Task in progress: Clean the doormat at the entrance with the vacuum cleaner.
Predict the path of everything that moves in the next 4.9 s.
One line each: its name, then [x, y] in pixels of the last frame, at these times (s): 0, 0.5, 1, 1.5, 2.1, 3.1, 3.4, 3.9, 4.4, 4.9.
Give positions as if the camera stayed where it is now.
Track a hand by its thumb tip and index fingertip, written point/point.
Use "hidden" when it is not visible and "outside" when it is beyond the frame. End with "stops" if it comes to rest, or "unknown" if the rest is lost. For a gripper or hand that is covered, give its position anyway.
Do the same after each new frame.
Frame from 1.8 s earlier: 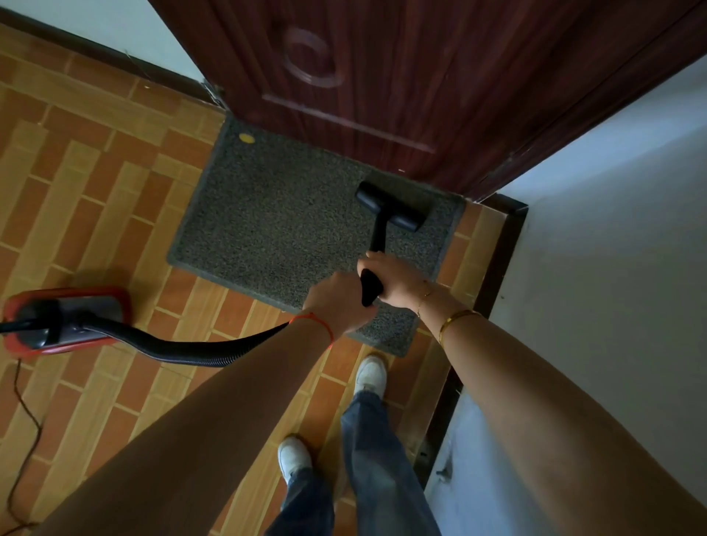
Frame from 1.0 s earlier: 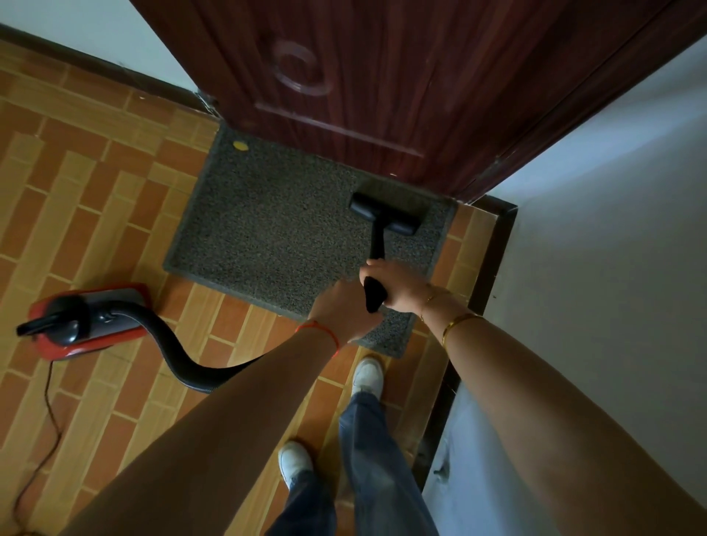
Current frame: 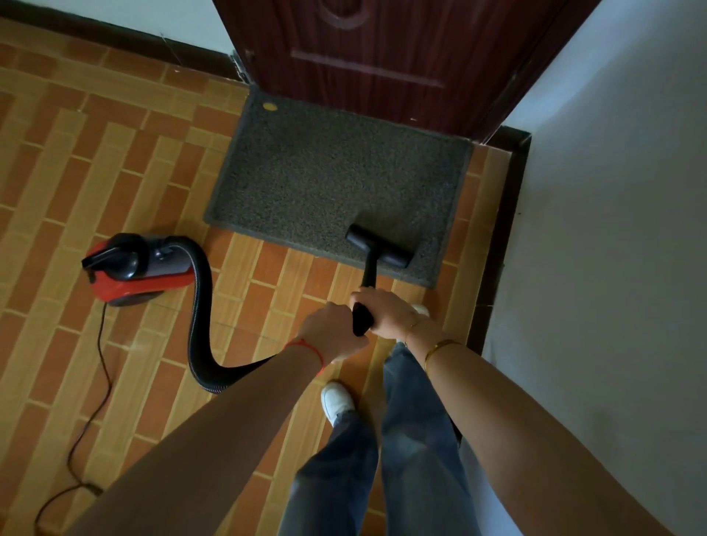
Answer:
black vacuum hose with wand and floor nozzle: [362, 315] [367, 324] [404, 256] [445, 179] [441, 177] [368, 320] [352, 344] [368, 315] [427, 235] [447, 196]
left hand: [360, 335]/[346, 338] [364, 343]/[351, 346] [401, 270]/[393, 269] [447, 184]/[438, 183] [446, 181]/[435, 183] [366, 337]/[354, 338] [347, 361]/[334, 365] [366, 330]/[355, 328] [425, 244]/[416, 243] [448, 199]/[440, 200]
right hand: [364, 316]/[359, 314] [367, 325]/[364, 321] [404, 261]/[398, 256] [444, 189]/[439, 180] [443, 184]/[437, 176] [370, 318]/[365, 310] [355, 338]/[351, 333] [371, 311]/[367, 304] [423, 241]/[421, 233] [448, 204]/[442, 194]

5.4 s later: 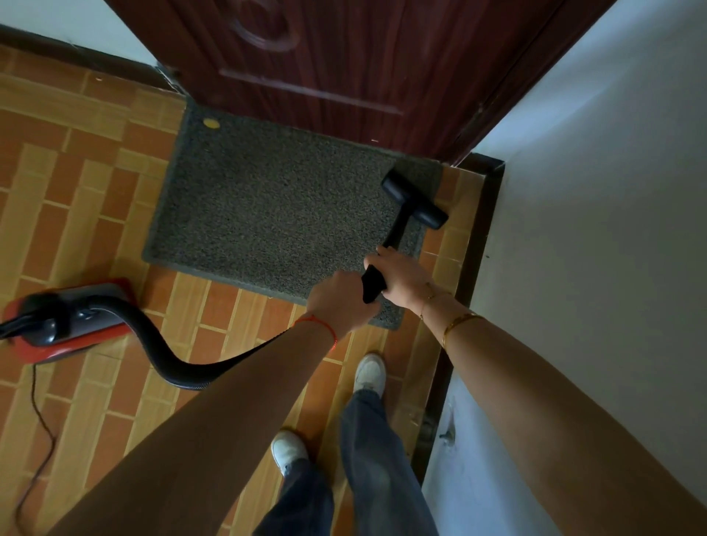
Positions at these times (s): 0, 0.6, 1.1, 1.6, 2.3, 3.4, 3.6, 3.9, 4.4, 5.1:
black vacuum hose with wand and floor nozzle: [372, 282] [280, 369] [210, 437] [202, 447] [287, 329] [294, 255] [267, 282] [208, 348] [130, 439] [171, 374]
left hand: [368, 296]/[357, 300] [269, 393]/[256, 394] [194, 470]/[180, 470] [187, 479]/[172, 484] [282, 351]/[270, 356] [292, 277]/[286, 287] [256, 307]/[252, 320] [196, 381]/[187, 394] [109, 484]/[104, 500] [157, 410]/[151, 423]
right hand: [379, 282]/[373, 274] [293, 359]/[287, 356] [231, 425]/[222, 419] [222, 433]/[212, 428] [296, 340]/[281, 315] [313, 245]/[299, 244] [286, 274]/[274, 271] [233, 336]/[217, 333] [162, 420]/[145, 419] [200, 358]/[184, 358]

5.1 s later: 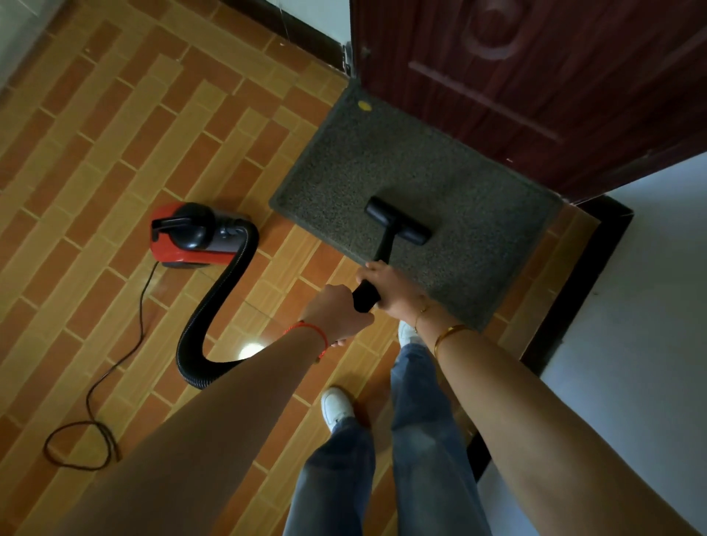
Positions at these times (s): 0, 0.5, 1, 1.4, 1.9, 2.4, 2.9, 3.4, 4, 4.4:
black vacuum hose with wand and floor nozzle: [366, 294] [431, 199] [451, 154] [432, 166] [346, 237] [274, 290] [261, 284] [256, 250] [257, 245] [248, 266]
left hand: [363, 316]/[352, 326] [433, 210]/[431, 219] [456, 160]/[453, 169] [437, 172]/[432, 184] [341, 252]/[332, 262] [264, 312]/[254, 322] [253, 305]/[243, 312] [247, 266]/[239, 272] [250, 259]/[238, 265] [241, 281]/[230, 285]
right hand: [380, 291]/[366, 286] [431, 202]/[426, 201] [451, 159]/[443, 160] [434, 173]/[425, 171] [356, 239]/[344, 236] [293, 287]/[277, 283] [276, 280]/[261, 275] [272, 244]/[260, 240] [273, 240]/[262, 235] [267, 258]/[253, 254]

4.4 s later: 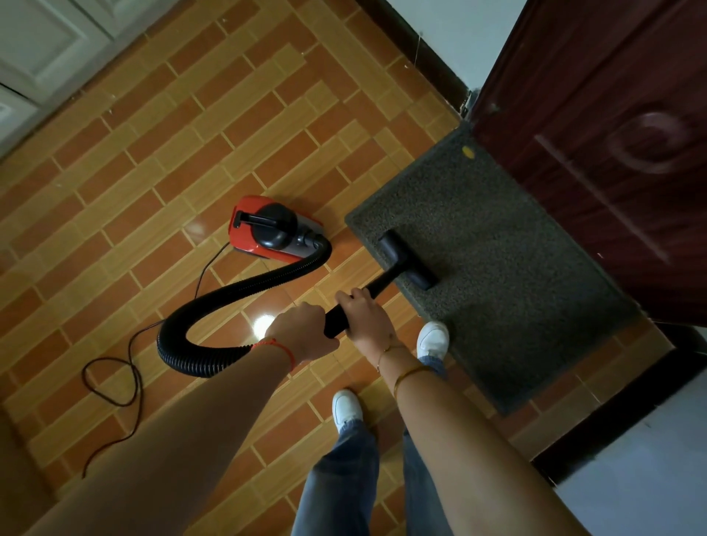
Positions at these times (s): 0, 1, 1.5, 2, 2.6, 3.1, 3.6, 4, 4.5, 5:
black vacuum hose with wand and floor nozzle: [337, 319] [416, 271] [471, 196] [467, 179] [394, 249] [324, 318] [346, 332] [435, 312] [541, 275] [560, 284]
left hand: [330, 337]/[318, 336] [409, 287]/[404, 296] [473, 204]/[466, 216] [467, 189]/[462, 199] [390, 264]/[379, 270] [313, 338]/[299, 340] [336, 350]/[324, 349] [429, 329]/[418, 336] [546, 289]/[536, 297] [562, 299]/[553, 305]
right hand: [354, 315]/[342, 305] [429, 265]/[415, 261] [476, 194]/[470, 193] [472, 176]/[466, 175] [404, 247]/[392, 242] [337, 315]/[332, 309] [359, 328]/[355, 320] [443, 308]/[435, 304] [542, 274]/[533, 269] [553, 283]/[554, 283]

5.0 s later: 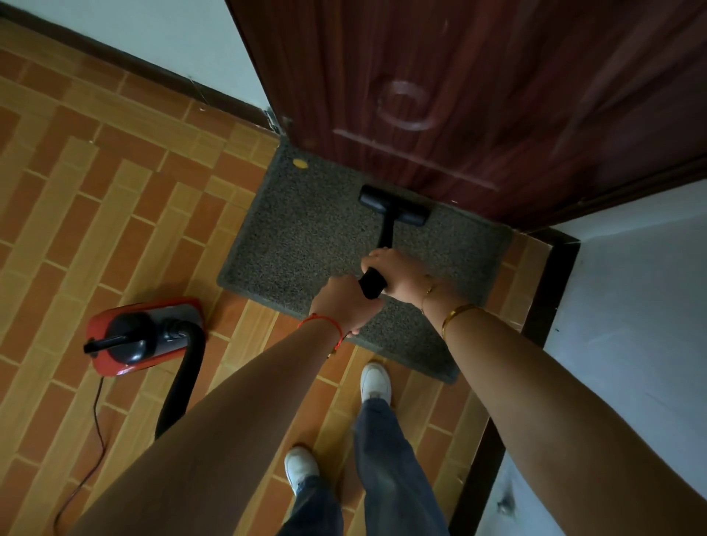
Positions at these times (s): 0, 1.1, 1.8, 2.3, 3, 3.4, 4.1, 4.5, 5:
black vacuum hose with wand and floor nozzle: [372, 282] [275, 483] [374, 412] [465, 331] [486, 338] [423, 424] [307, 526] [260, 531] outside
left hand: [372, 301]/[364, 313] [260, 520]/[244, 523] [365, 441]/[355, 449] [463, 353]/[454, 364] [485, 361]/[472, 369] [418, 455]/[407, 463] outside outside outside
right hand: [376, 278]/[374, 279] [282, 471]/[283, 466] [374, 402]/[372, 398] [464, 328]/[462, 325] [482, 336]/[485, 336] [420, 417]/[419, 417] [312, 507]/[310, 512] [272, 513]/[266, 506] [221, 527]/[209, 527]

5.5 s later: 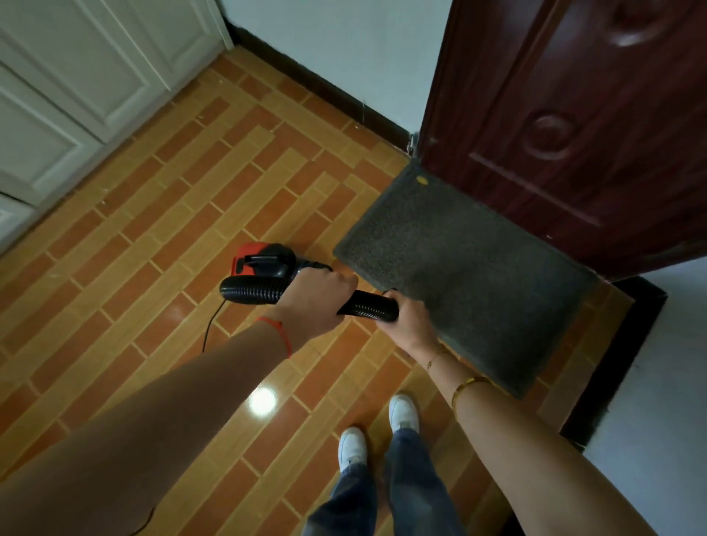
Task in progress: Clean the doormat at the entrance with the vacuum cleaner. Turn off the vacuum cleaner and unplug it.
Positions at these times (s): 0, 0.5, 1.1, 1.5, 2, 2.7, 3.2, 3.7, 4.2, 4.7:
black vacuum hose with wand and floor nozzle: [376, 306] [380, 234] [336, 185] [317, 188] [306, 200] [304, 194] [295, 191] [301, 190] [289, 193] [286, 193]
left hand: [344, 298]/[346, 284] [311, 217]/[312, 194] [231, 175]/[229, 154] [221, 187]/[214, 177] [225, 218]/[219, 222] [260, 210]/[252, 206] [268, 206]/[257, 201] [237, 261]/[238, 246] [241, 274]/[236, 254] [243, 286]/[238, 256]
right hand: [375, 318]/[381, 307] [384, 256]/[387, 248] [341, 219]/[348, 215] [309, 215]/[317, 213] [294, 210]/[304, 211] [273, 233]/[307, 201] [272, 229]/[303, 199] [278, 220]/[303, 196] [268, 215]/[291, 196] [266, 213]/[287, 196]

